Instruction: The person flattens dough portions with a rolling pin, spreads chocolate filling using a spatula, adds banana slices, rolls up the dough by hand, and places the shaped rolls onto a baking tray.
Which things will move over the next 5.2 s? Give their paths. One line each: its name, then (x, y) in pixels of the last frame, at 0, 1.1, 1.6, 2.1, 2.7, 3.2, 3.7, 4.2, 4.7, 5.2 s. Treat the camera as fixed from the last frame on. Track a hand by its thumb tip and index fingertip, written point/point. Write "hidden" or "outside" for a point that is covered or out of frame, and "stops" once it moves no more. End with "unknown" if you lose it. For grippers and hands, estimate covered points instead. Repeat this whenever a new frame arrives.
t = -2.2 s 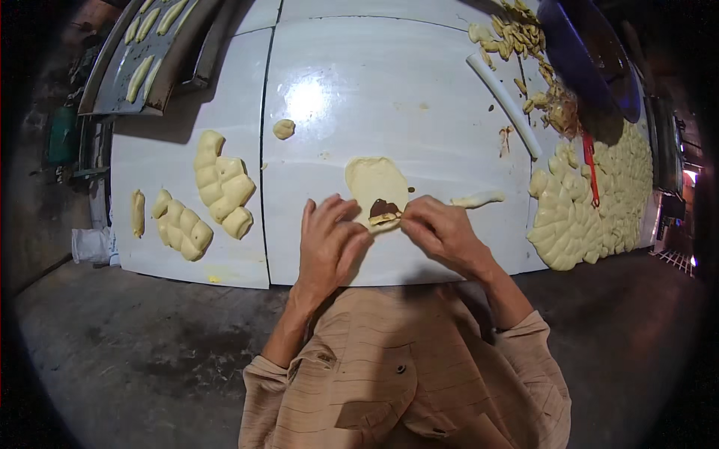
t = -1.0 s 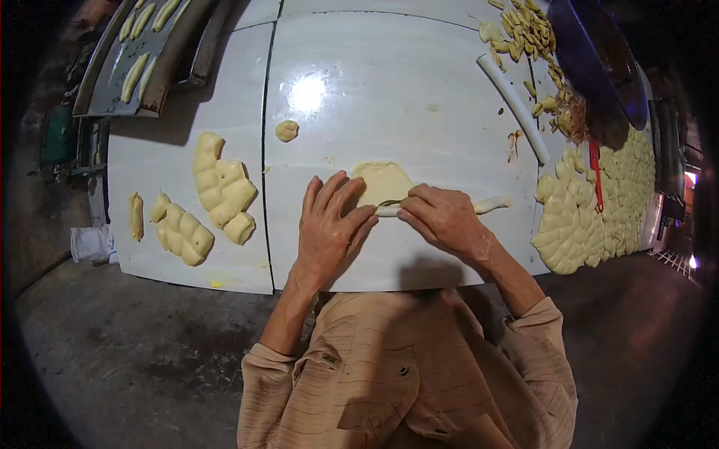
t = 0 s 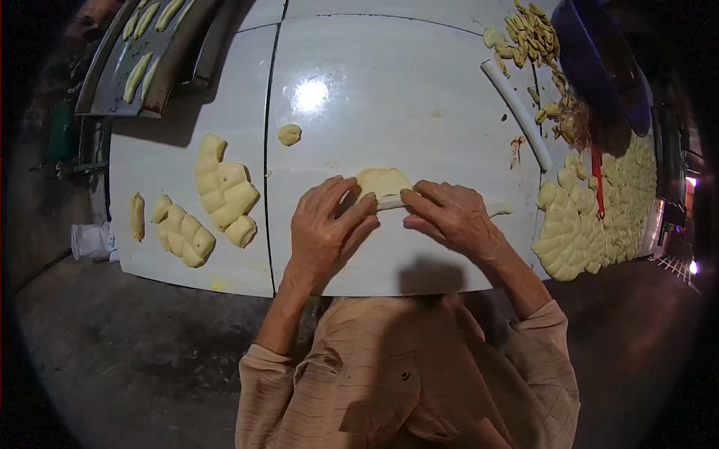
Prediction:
filled dough roll: (385, 193) (383, 183) (380, 166) (380, 169) (480, 192) (479, 199) (489, 206) (296, 127) (98, 90) (121, 73)
filled dough roll: (499, 210) (499, 210) (499, 210) (499, 210) (499, 210) (497, 211) (496, 217) (272, 148) (90, 102) (117, 79)
left hand: (370, 212)/(369, 193) (366, 191)/(366, 174) (360, 172)/(360, 155) (360, 180)/(357, 161) (459, 203)/(458, 189) (461, 220)/(461, 199) (463, 211)/(462, 205) (271, 160)/(263, 134) (93, 116)/(88, 107) (119, 91)/(114, 86)
right hand: (415, 207)/(411, 190) (407, 191)/(399, 173) (403, 171)/(399, 154) (405, 166)/(400, 150) (503, 192)/(502, 181) (497, 212)/(495, 187) (504, 211)/(502, 200) (351, 119)/(338, 100) (123, 64)/(117, 58) (135, 55)/(127, 57)

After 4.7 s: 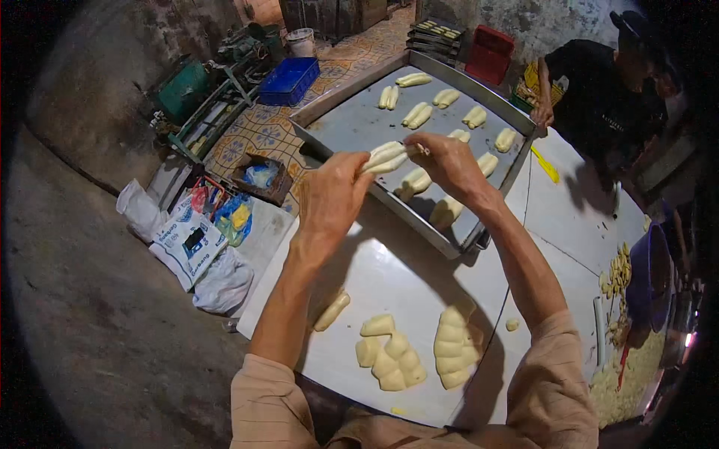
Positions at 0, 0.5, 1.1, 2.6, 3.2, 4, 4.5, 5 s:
filled dough roll: (384, 153) (355, 134) (352, 129) hidden (347, 131) stops
filled dough roll: (388, 164) (356, 140) (355, 134) hidden (351, 137) stops
metal baking tray with rolls: (421, 140) (421, 140) (421, 140) (465, 127) (411, 154) (490, 208) stops
dough portion: (454, 378) (454, 378) (454, 378) (454, 378) (454, 378) (454, 378) (450, 372) (512, 381)
left hand: (369, 175)/(363, 156) (345, 151)/(338, 138) (337, 140)/(335, 140) (388, 125)/(357, 102) (359, 155)/(354, 165) (423, 363)/(419, 343) (432, 364)/(443, 350) (432, 363)/(438, 347)
right hand: (415, 156)/(410, 141) (378, 132)/(365, 123) (365, 117)/(366, 115) (533, 168)/(531, 161) (496, 195)/(495, 203) (513, 360)/(515, 346) (439, 379)/(448, 363) (505, 385)/(508, 383)

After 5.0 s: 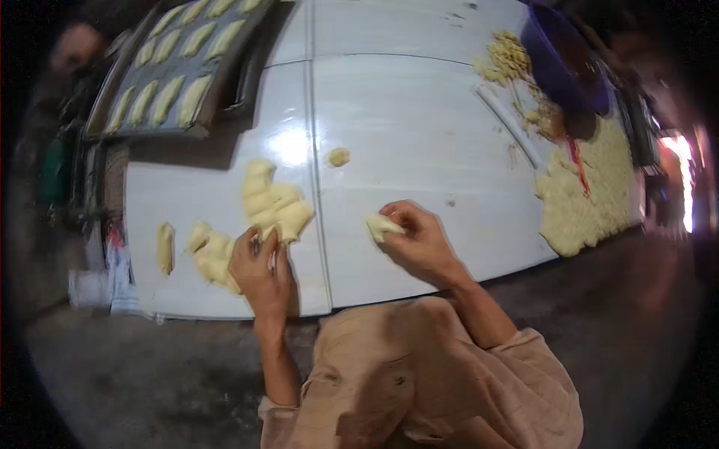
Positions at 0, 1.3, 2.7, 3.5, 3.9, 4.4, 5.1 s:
white rolling pin: (509, 126) (509, 126) (509, 126) (509, 126) (509, 126) (515, 127) (428, 229)
dough portion: (383, 227) (412, 292) (397, 296) (430, 232) (425, 225) (429, 228) (431, 224)
left hand: (285, 245)/(277, 226) (409, 294)/(397, 271) (403, 294)/(393, 275) (426, 261)/(418, 229) (428, 265)/(409, 221) (425, 274)/(417, 238) (413, 258)/(396, 221)
right hand: (386, 235)/(389, 231) (464, 233)/(468, 200) (473, 230)/(493, 199) (434, 235)/(436, 209) (425, 259)/(429, 214) (511, 153)/(521, 138) (452, 238)/(451, 213)

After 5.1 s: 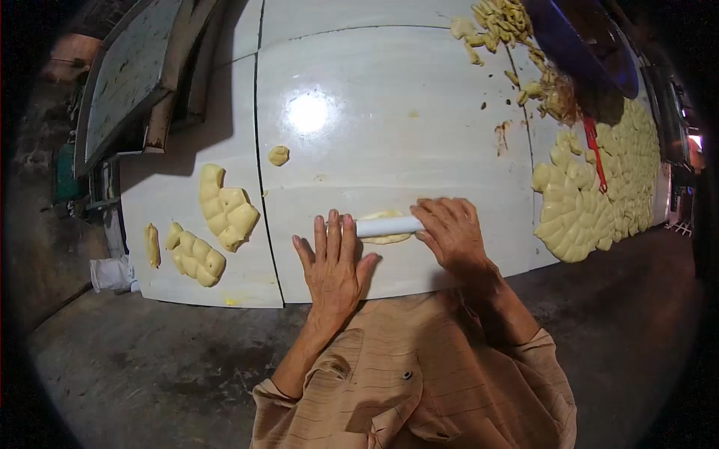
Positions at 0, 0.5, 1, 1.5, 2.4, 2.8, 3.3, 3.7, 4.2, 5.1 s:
white rolling pin: (384, 227) (375, 162) (388, 229) (379, 255) (367, 168) (377, 218) (377, 177) (374, 167) (421, 137) (421, 137)
left hand: (373, 256)/(348, 217) (348, 137)/(334, 103) (373, 214)/(352, 174) (380, 266)/(356, 227) (342, 133)/(330, 99) (358, 221)/(353, 190) (346, 142)/(330, 111) (338, 139)/(324, 108) (386, 218)/(373, 174) (371, 234)/(357, 183)
right hand: (420, 235)/(416, 208) (400, 149)/(405, 114) (401, 232)/(400, 191) (411, 260)/(401, 233) (397, 176)/(391, 142) (406, 222)/(399, 200) (392, 137)/(402, 103) (404, 179)/(401, 151) (396, 196)/(394, 167) (470, 185)/(477, 171)

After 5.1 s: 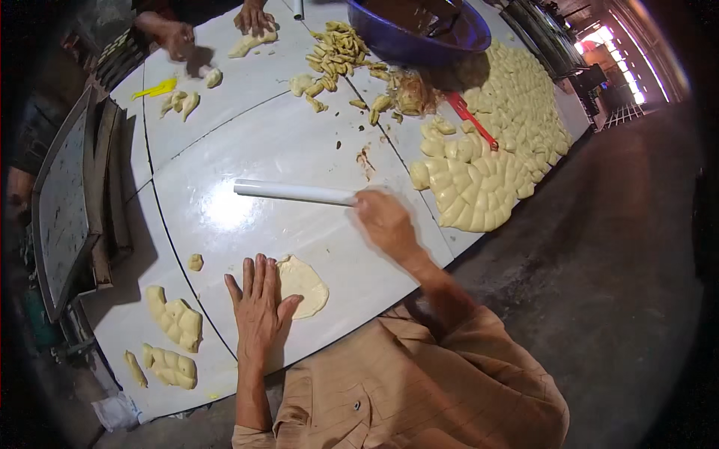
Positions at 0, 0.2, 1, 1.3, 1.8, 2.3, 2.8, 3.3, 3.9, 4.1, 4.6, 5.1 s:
white rolling pin: (299, 193) (299, 193) (299, 193) (299, 193) (299, 193) (299, 193) (299, 193) (294, 191) (365, 244) (370, 243) (365, 239) (333, 204)
dough portion: (419, 175) (418, 170) (366, 232) (362, 242) (362, 235) stops
left hand: (297, 294)/(266, 258) (283, 289)/(256, 254) (384, 274)/(366, 243) (379, 272)/(351, 231) (389, 283)/(369, 250) (360, 277)/(324, 251) (360, 288)/(326, 269) (367, 283)/(340, 262) (356, 254)/(319, 241) (369, 257)/(334, 234) (358, 257)/(331, 237) (288, 186)/(259, 172)
right hand: (353, 216)/(354, 201) (416, 176)/(421, 155) (371, 236)/(369, 206) (367, 278)/(360, 231) (355, 203)/(352, 167) (370, 164)/(358, 137) (427, 56)/(441, 41) (309, 198)/(298, 176) (379, 235)/(357, 206) (390, 236)/(372, 216) (387, 226)/(369, 209) (323, 161)/(314, 130)

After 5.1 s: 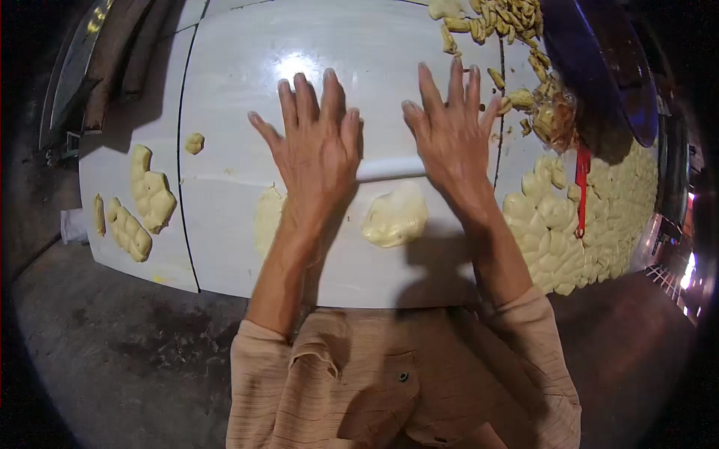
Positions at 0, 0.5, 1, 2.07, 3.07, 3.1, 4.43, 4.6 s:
white rolling pin: (391, 168) (402, 211) (399, 255) (396, 190) (293, 242) (290, 239) (393, 115) (388, 135)
left hand: (353, 114)/(328, 77) (388, 174)/(359, 111) (388, 260)/(371, 222) (390, 149)/(357, 93) (299, 252)/(275, 220) (296, 248)/(271, 213) (305, 214)/(286, 159) (301, 217)/(277, 161)
right hand: (413, 111)/(427, 70) (425, 216)/(428, 183) (419, 262)/(418, 235) (420, 209)/(419, 175) (320, 249)/(306, 220) (317, 243)/(307, 212) (408, 139)/(421, 117) (492, 153)/(501, 141)

